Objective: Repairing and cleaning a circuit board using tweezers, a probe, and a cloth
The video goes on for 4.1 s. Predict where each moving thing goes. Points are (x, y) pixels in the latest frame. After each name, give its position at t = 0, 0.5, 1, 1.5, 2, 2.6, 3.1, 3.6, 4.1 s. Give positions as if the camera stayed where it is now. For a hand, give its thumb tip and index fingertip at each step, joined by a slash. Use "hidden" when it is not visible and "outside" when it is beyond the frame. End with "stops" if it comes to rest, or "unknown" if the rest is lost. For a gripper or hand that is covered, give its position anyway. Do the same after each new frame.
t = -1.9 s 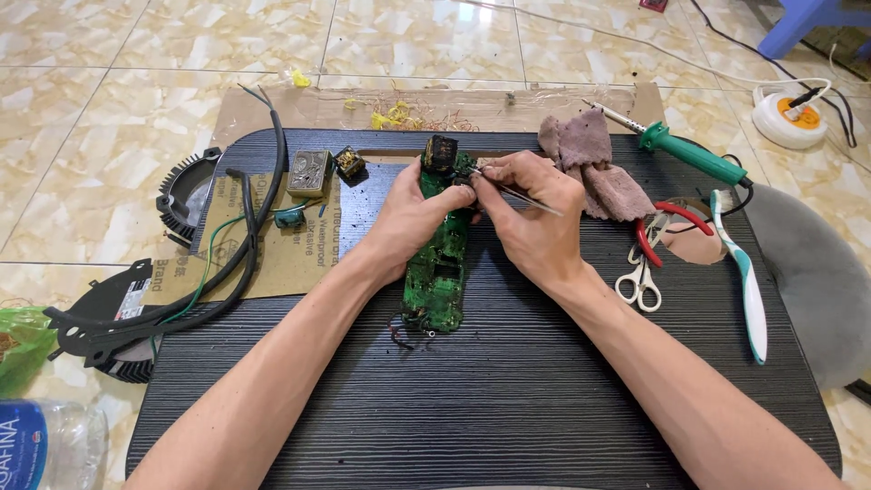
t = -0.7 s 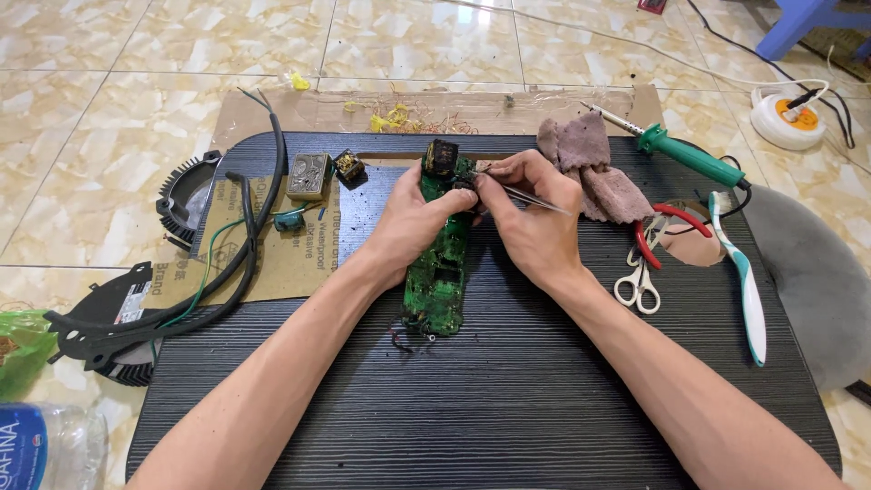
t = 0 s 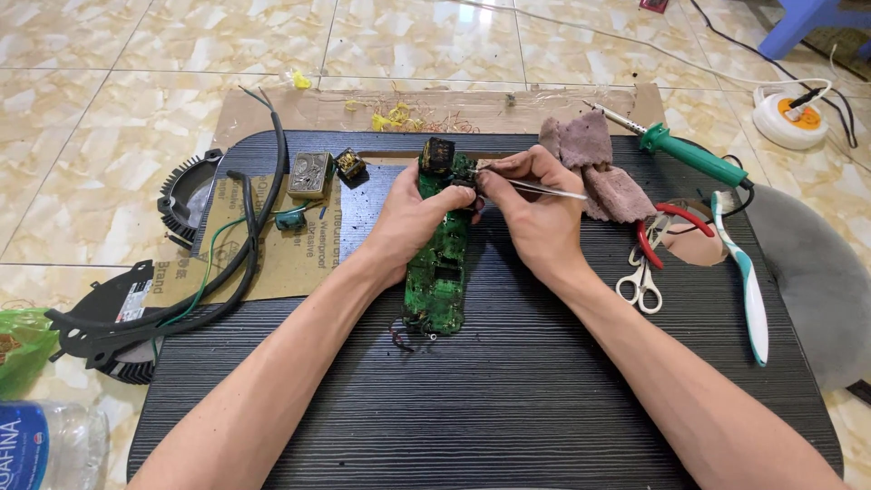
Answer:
metal tweezers: (535, 188) (542, 182) (520, 200) (534, 188) (537, 191) (523, 197) (528, 192) (525, 196) (520, 198)

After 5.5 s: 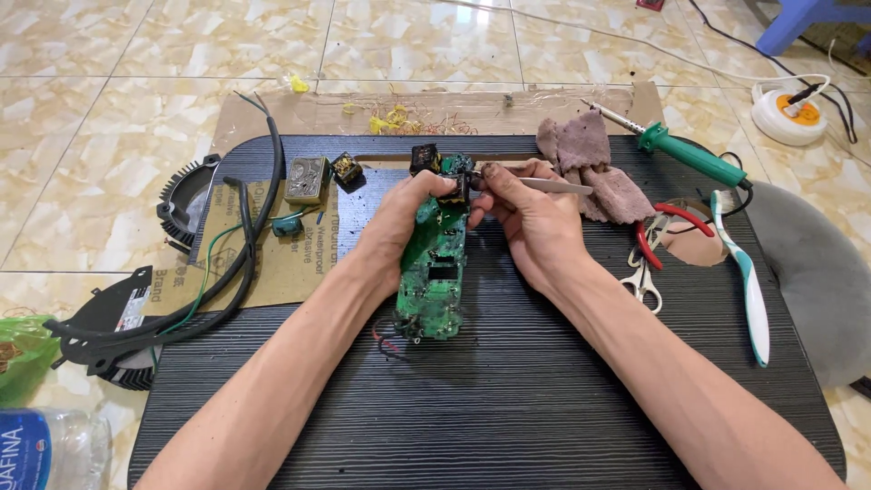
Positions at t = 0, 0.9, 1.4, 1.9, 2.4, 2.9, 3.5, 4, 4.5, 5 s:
metal tweezers: (540, 184) (534, 184) (537, 172) (526, 150) (510, 218) stops
small white-handled scissors: (642, 284) (642, 284) (642, 284) (642, 284) (642, 284) hidden hidden (588, 266) (614, 270) (583, 273)
red-handled pliers: (660, 226) (660, 226) (660, 226) (660, 226) (660, 226) (660, 226) (603, 249) (614, 242) stops
left hand: (462, 178)/(462, 180) (453, 175)/(462, 177) (468, 186)/(467, 176) (462, 193)/(458, 167) (451, 189)/(459, 173) (454, 188)/(460, 175) (456, 196)/(458, 175) (458, 194)/(459, 173) (456, 196)/(466, 185) (445, 194)/(453, 169)
right hand: (481, 163)/(497, 175) (491, 165)/(500, 177) (492, 149)/(504, 164) (490, 152)/(498, 147) (511, 191)/(493, 188) (616, 273)/(612, 251) (627, 258)/(597, 237) (609, 238)/(594, 229) (654, 238)/(639, 239) (591, 238)/(556, 237)

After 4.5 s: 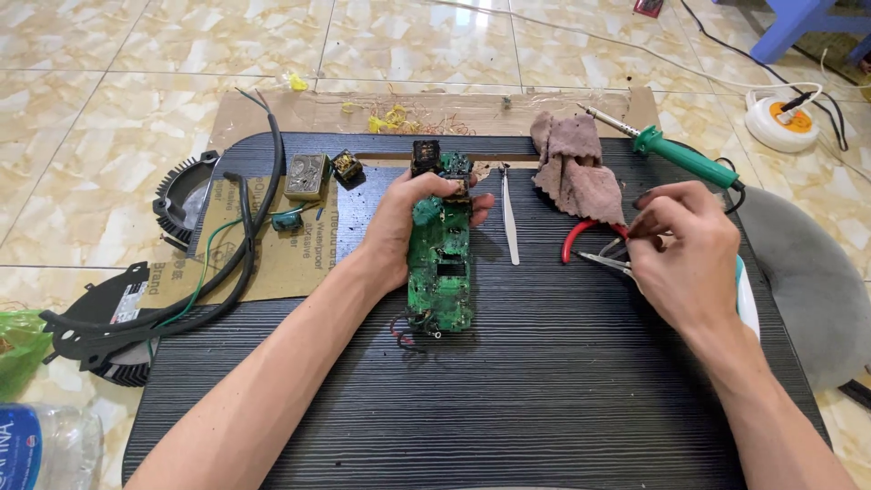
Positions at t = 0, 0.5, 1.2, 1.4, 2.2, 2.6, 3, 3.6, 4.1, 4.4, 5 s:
small white-handled scissors: (612, 263) (584, 262) (574, 183) (526, 188) (487, 196) (493, 195) (497, 211) (499, 219) (495, 225) stops
left hand: (458, 190)/(467, 180) (447, 188)/(454, 165) (451, 196)/(461, 171) (465, 193)/(473, 172) (468, 187)/(456, 173) (456, 183)/(454, 168) (459, 194)/(453, 174) (473, 200)/(464, 178) (474, 207)/(469, 189) (474, 206)/(465, 186) (476, 213)/(469, 192)
right hand: (650, 235)/(635, 236) (589, 234)/(555, 232) (604, 168)/(581, 147) (564, 159)/(534, 148) (480, 213)/(479, 181) (504, 207)/(492, 179) (506, 227)/(489, 195) (507, 231)/(482, 201) (503, 246)/(475, 203) (503, 238)/(484, 197) (499, 246)/(475, 201)

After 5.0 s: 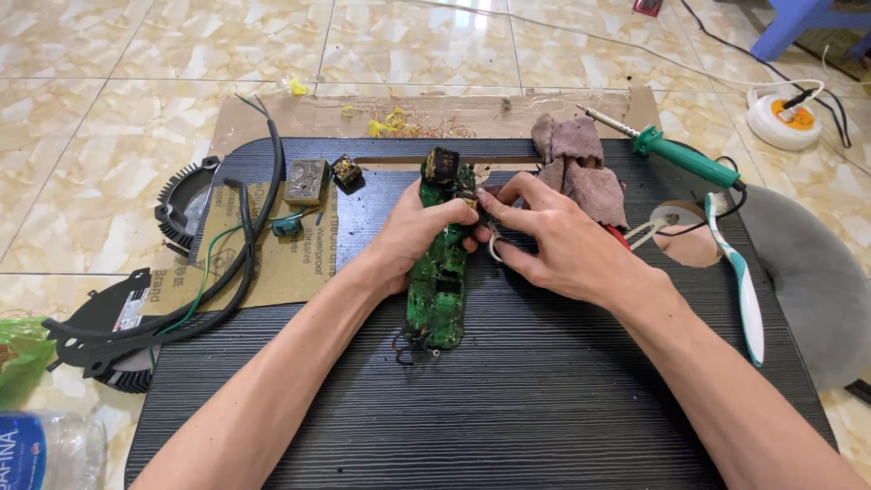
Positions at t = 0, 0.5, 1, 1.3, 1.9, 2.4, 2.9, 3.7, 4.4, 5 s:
green circuit board: (440, 256) (436, 258) (426, 256) (424, 256) (417, 256) (432, 249) stops
small white-handled scissors: (494, 234) (500, 233) (504, 230) (492, 237) (512, 226) (516, 189) (517, 203) (548, 207) (545, 199) (545, 199)
left hand: (477, 217)/(470, 196) (473, 220)/(469, 204) (468, 216)/(459, 201) (472, 216)/(462, 200) (461, 214)/(458, 195) (463, 202)/(467, 183) (448, 152)/(477, 172) (421, 145)/(472, 174) (424, 143)/(475, 180) (417, 143)/(469, 175)
right hand: (500, 250)/(475, 206) (505, 250)/(476, 210) (512, 242)/(472, 202) (501, 252)/(478, 198) (523, 236)/(510, 210) (529, 206)/(517, 181) (532, 210)/(521, 211) (534, 199)/(542, 191) (579, 231)/(614, 209) (580, 232)/(601, 232)

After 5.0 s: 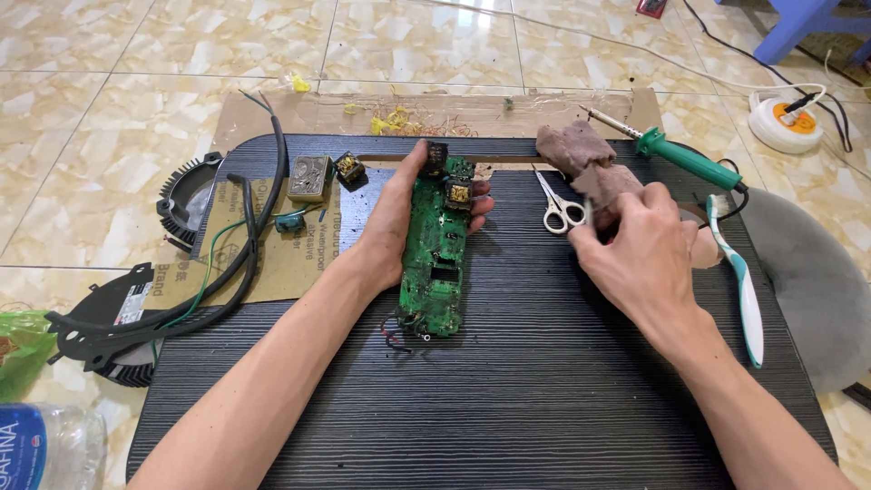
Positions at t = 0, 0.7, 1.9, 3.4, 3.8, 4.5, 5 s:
metal tweezers: (588, 218) (510, 198) (512, 208) (528, 218) (610, 234) stops
red-handled pliers: (651, 243) (651, 243) (651, 243) (651, 243) (624, 247) (618, 249) (644, 255)
dirty pink cloth: (587, 166) (587, 166) (587, 166) (587, 166) (587, 166) (562, 185) (558, 206)
left hand: (422, 141)/(473, 174) (437, 157)/(481, 169) (405, 140)/(460, 151) (372, 139)/(422, 139) (391, 143)/(436, 140) (394, 142)/(442, 146) (397, 141)/(457, 155)
right hand: (583, 232)/(604, 232) (520, 200)/(516, 191) (520, 221)/(516, 215) (535, 225)/(537, 223) (615, 234)/(646, 220) (600, 233)/(617, 220) (612, 257)/(627, 253)

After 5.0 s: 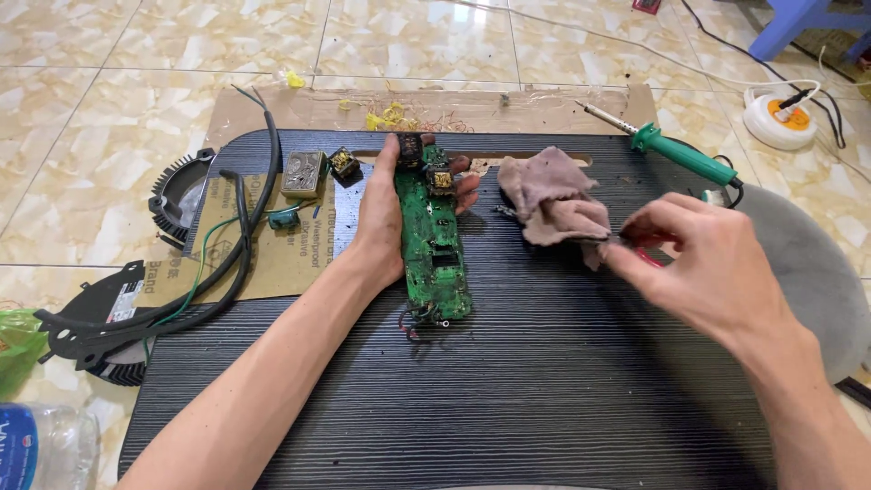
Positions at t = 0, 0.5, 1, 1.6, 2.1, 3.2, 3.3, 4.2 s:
green circuit board: (433, 234) (467, 246) (427, 237) (430, 231) (443, 238) (446, 240) stops
red-handled pliers: (640, 249) (629, 263) (570, 257) (500, 215) (472, 210) (482, 208) (483, 210) (487, 203)
dirty pink cloth: (554, 199) (556, 202) (553, 183) (559, 167) stops
left hand: (392, 135)/(452, 149) (456, 143)/(519, 169) (405, 133)/(452, 145) (382, 128)/(426, 138) (385, 143)/(413, 141) (383, 148)/(420, 142) (386, 149)/(417, 142) (415, 141)/(394, 146)
right hand: (608, 251)/(623, 248) (624, 279)/(602, 250) (554, 266)/(533, 235) (488, 221)/(492, 187) (476, 216)/(483, 209) (487, 210)/(497, 203) (481, 208)/(492, 205) (487, 198)/(501, 219)

